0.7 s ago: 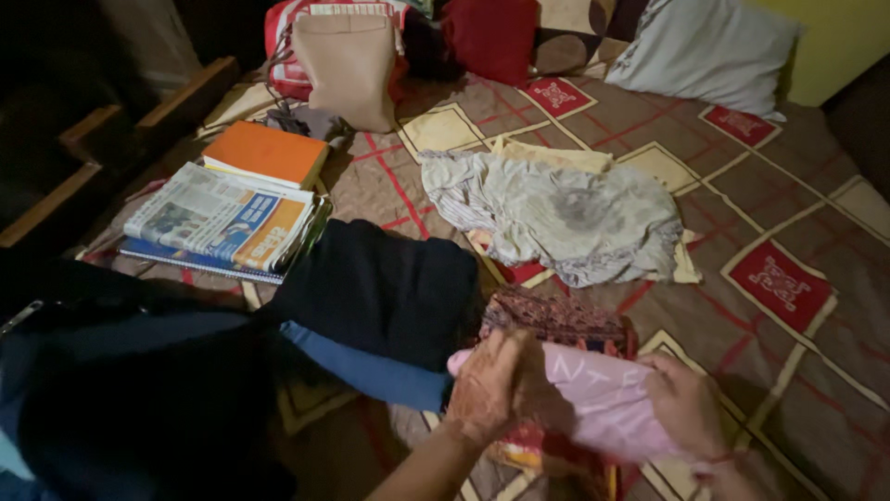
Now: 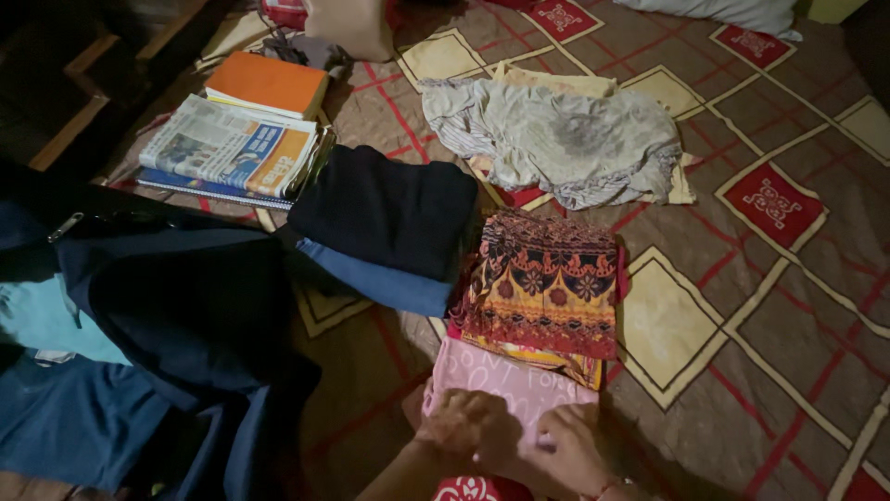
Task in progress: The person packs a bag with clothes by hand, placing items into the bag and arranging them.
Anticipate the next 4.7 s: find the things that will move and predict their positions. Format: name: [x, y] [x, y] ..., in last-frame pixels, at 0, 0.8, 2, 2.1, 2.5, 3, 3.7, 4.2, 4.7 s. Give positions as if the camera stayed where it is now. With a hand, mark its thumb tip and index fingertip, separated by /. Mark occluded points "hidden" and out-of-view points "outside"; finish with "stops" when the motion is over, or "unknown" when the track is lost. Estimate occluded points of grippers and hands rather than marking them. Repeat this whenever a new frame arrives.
pink T-shirt with white lettering: [512, 397] [525, 420] [553, 237] [547, 258] [543, 279] [540, 282] [547, 287] stops
left hand: [480, 450]/[491, 413] [484, 393]/[485, 374] [522, 275]/[547, 250] [506, 315]/[519, 294] [491, 339]/[502, 323] [488, 362]/[487, 347] [487, 417]/[504, 366] [232, 493]/[224, 434] outside
right hand: [526, 446]/[536, 431] [571, 391]/[567, 378] [599, 289]/[602, 264] [585, 327]/[582, 303] [578, 368]/[574, 350] [569, 383]/[568, 368] [577, 409]/[578, 365] [370, 496]/[365, 437] outside

